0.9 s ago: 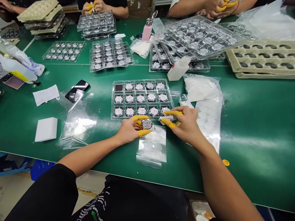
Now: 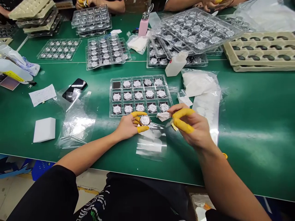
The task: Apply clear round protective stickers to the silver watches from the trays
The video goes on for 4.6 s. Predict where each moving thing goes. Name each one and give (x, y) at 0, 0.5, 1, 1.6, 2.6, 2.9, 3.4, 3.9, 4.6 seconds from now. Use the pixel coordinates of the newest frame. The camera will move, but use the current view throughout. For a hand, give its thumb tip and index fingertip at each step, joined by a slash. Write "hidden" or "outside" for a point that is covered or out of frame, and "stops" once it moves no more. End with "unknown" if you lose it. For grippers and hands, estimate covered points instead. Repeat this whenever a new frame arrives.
small clear sheet of round stickers: (151, 142) (149, 145) (149, 146) (149, 145) (149, 145) (150, 143) (147, 146) (148, 144) (146, 149)
small yellow backing sheet: (175, 126) (175, 126) (175, 126) (175, 126) (175, 126) (175, 126) (175, 126) (175, 126) (151, 124)
right hand: (165, 121)/(165, 122) (147, 122)/(149, 122) (147, 121)/(149, 122) (148, 121)/(150, 122) (149, 119)/(150, 121) (176, 108)/(169, 117) (152, 116)/(150, 115) (179, 130)/(184, 127) (148, 124)/(152, 128)

